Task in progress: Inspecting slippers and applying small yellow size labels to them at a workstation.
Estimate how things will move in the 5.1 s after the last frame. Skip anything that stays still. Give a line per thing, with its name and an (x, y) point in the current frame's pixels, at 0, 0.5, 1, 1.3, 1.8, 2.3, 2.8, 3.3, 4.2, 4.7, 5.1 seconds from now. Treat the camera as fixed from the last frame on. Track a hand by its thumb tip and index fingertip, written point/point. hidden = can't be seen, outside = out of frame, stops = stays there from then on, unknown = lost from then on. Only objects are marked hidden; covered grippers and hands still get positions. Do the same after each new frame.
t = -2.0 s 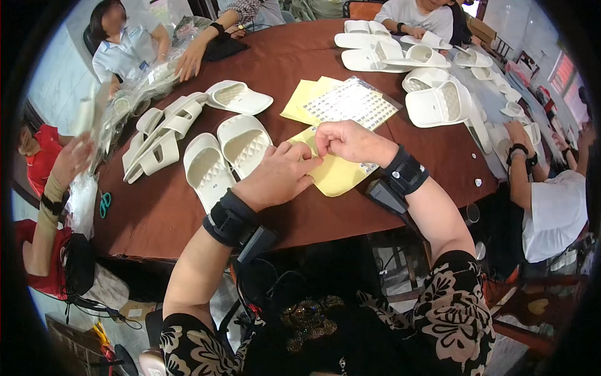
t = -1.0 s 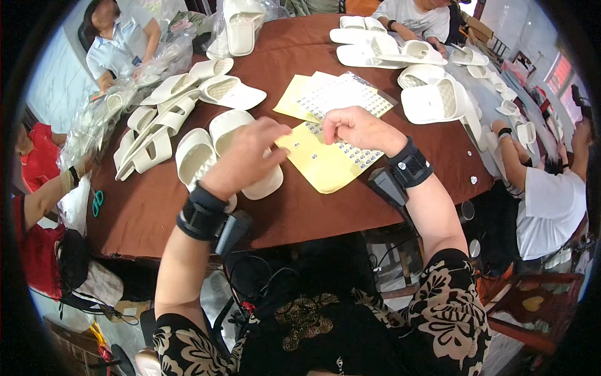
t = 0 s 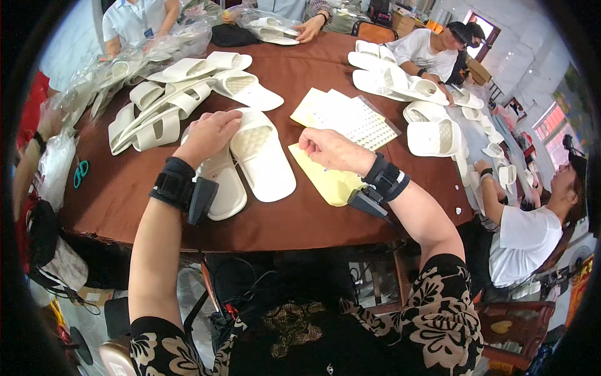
white slide slipper: (222, 180) (222, 180) (222, 180) (222, 180) (222, 180) (222, 180) (222, 180) (222, 180) (225, 171) (420, 53) (392, 75)
white slide slipper: (261, 155) (261, 155) (261, 155) (261, 155) (261, 155) (261, 155) (261, 155) (261, 155) (269, 88) (463, 36) (410, 104)
small size sticker: (300, 148) (293, 153) (286, 158) (271, 162) (270, 162) (268, 161) (267, 161) (267, 161) hidden hidden hidden
left hand: (236, 123)/(238, 115) (238, 124)/(240, 117) (238, 124)/(240, 115) (239, 124)/(240, 115) (238, 123)/(238, 114) (238, 124)/(238, 115) (238, 124)/(238, 114) (234, 118)/(235, 110) (126, 152)/(120, 121) (120, 151)/(120, 127) (125, 138)/(126, 128)
right hand: (313, 153)/(307, 148) (314, 147)/(309, 143) (296, 151)/(286, 150) (289, 160)/(278, 157) (287, 182)/(278, 177) (288, 154)/(274, 154) (287, 154)/(269, 149) (277, 121)/(262, 106) (300, 62)/(289, 53) (460, 47)/(462, 47) (438, 80)/(441, 71)

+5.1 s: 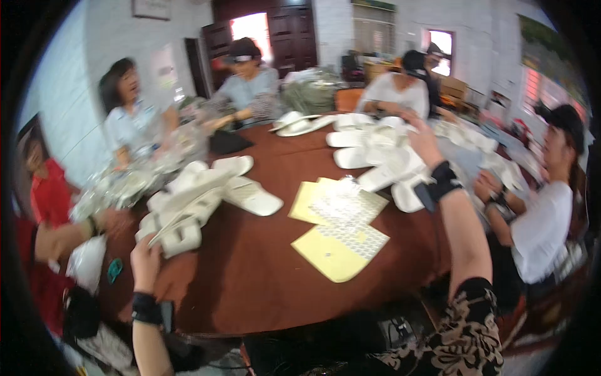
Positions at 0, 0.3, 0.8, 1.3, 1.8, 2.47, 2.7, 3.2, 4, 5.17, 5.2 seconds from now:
white slide slipper: (177, 231) (179, 229) (193, 229) (193, 241) (194, 255) (221, 275) (224, 275) (242, 291) (246, 294) stops
white slide slipper: (197, 207) (206, 203) (256, 188) (294, 201) (281, 215) (289, 244) (288, 244) (281, 262) stops
left hand: (156, 246)/(154, 237) (152, 234)/(148, 224) (158, 238)/(161, 221) (134, 232)/(133, 219) (158, 204)/(162, 193) (211, 230)/(203, 223) (218, 238)/(209, 231) (252, 253)/(246, 233) (256, 248)/(252, 231) (246, 246)/(247, 233) (246, 247)/(247, 234)
right hand: (409, 131)/(409, 120) (373, 150)/(370, 141) (298, 177)/(290, 171) (328, 151)/(320, 156) (275, 158)/(271, 160) (285, 215)/(283, 201) (278, 218)/(277, 206) (273, 242)/(265, 225) (369, 139)/(366, 128) (313, 231)/(307, 228) (312, 231)/(305, 228)

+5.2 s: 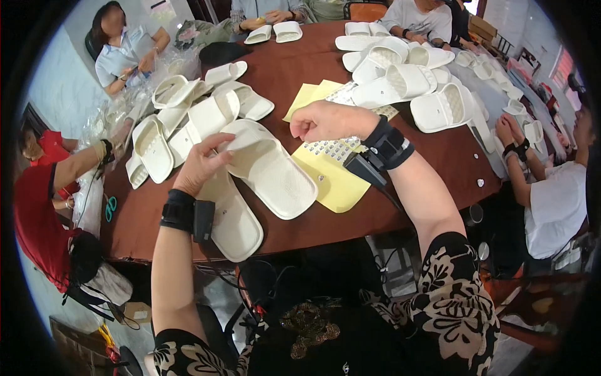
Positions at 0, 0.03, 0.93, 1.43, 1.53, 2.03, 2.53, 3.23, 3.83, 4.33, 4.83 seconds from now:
small size sticker: hidden hidden (320, 176) (322, 176) (322, 175) (294, 166) hidden hidden hidden (288, 167) (288, 168)
right hand: (307, 137)/(300, 133) (305, 137)/(298, 133) (324, 171)/(314, 167) (327, 171)/(314, 168) (328, 170)/(316, 167) (300, 161)/(292, 158) (290, 164)/(285, 159) (292, 169)/(287, 162) (296, 169)/(287, 161) (292, 165)/(287, 159) (283, 161)/(284, 156)

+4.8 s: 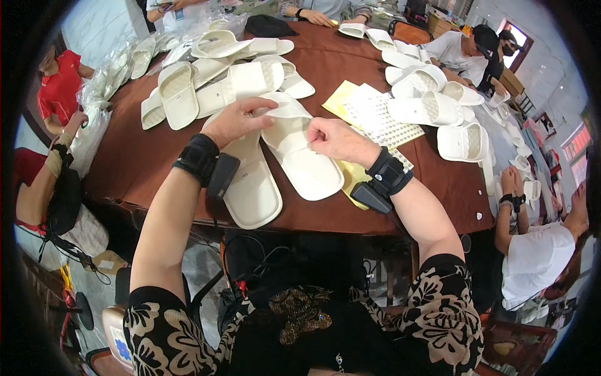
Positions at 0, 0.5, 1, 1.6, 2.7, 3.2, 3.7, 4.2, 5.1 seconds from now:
white slide slipper: (248, 179) (248, 179) (238, 169) (229, 176) (209, 146) (215, 144) (211, 141) (233, 100) (376, 68)
white slide slipper: (300, 149) (300, 149) (294, 143) (302, 141) (272, 126) (256, 129) (244, 131) (281, 97) (392, 64)
small size sticker: (316, 152) (316, 149) (311, 145) hidden (255, 145) hidden hidden hidden hidden
left hand: (272, 122)/(275, 110) (270, 125)/(269, 107) (231, 139)/(229, 117) (216, 152)/(210, 125) (202, 140)/(189, 130) (220, 145)/(205, 130) (215, 148)/(200, 131) (215, 119)/(204, 90) (194, 96)/(187, 84)
right hand: (313, 145)/(315, 140) (315, 132)/(318, 130) (303, 112)/(300, 94) (293, 108)/(292, 100) (325, 105)/(321, 110) (283, 123)/(274, 122) (259, 131)/(252, 127) (317, 98)/(315, 97) (400, 53)/(400, 50)

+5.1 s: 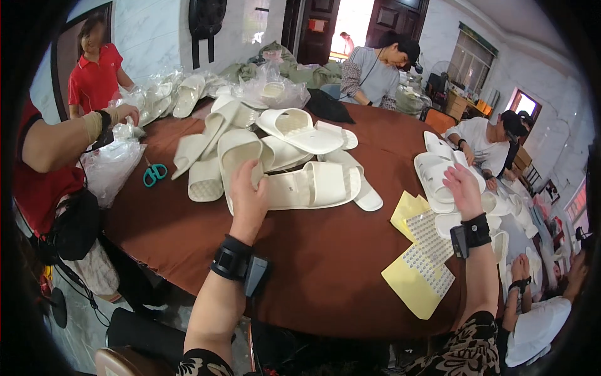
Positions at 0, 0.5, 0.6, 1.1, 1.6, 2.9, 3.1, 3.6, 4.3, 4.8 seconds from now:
white slide slipper: (241, 169) (242, 172) (243, 172) (250, 177) (246, 181) (245, 188) stops
white slide slipper: (308, 186) (308, 186) (310, 186) (312, 186) (355, 199) (362, 256) (366, 253) (370, 256) stops
white slide slipper: (284, 153) (284, 153) (284, 153) (284, 153) (284, 153) (310, 226) (322, 240) (329, 241) stops
left hand: (263, 180)/(256, 163) (247, 185)/(235, 170) (243, 183)/(230, 170) (240, 185)/(229, 174) (233, 187)/(227, 170) (298, 216)/(300, 206) (309, 223)/(309, 221) (312, 229)/(313, 232) (305, 218)/(309, 223) (303, 216)/(307, 220)
right hand: (456, 170)/(454, 164) (359, 168)/(362, 157) (355, 173)/(357, 168) (344, 176)/(338, 167) (391, 155)/(381, 151) (387, 204)/(379, 203) (382, 199)/(377, 201) (394, 194)/(389, 187) (412, 263)/(408, 257) (412, 261)/(408, 257)

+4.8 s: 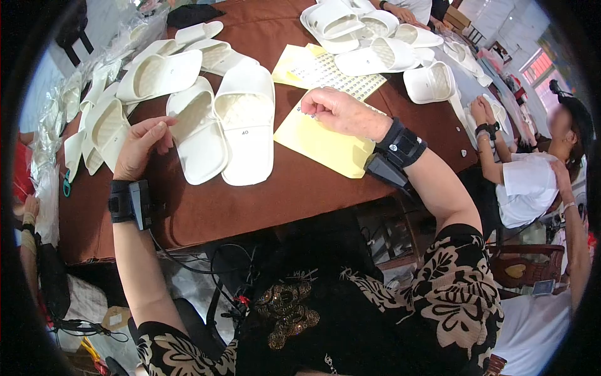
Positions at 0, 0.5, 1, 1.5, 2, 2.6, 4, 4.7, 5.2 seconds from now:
white slide slipper: (245, 124) (245, 124) (245, 124) (245, 124) (245, 124) (245, 124) (251, 120) (237, 75) outside
white slide slipper: (197, 130) (197, 130) (197, 130) (197, 130) (197, 130) (197, 130) (198, 129) (188, 135) (314, 3)
small size sticker: (306, 113) (306, 112) (313, 108) (273, 114) (207, 140) (206, 141) hidden hidden hidden
left hand: (162, 122)/(174, 124) (163, 123)/(175, 123) (164, 123)/(176, 122) (160, 115)/(170, 112) (176, 132)/(177, 101) (176, 131)/(178, 102) (175, 130)/(173, 103) stops
right hand: (318, 115)/(309, 110) (319, 115)/(308, 109) (322, 115)/(317, 106) (292, 107)/(275, 97) (209, 127)/(199, 127) (206, 132)/(200, 127) (243, 95)/(239, 69) (238, 40)/(241, 2) outside

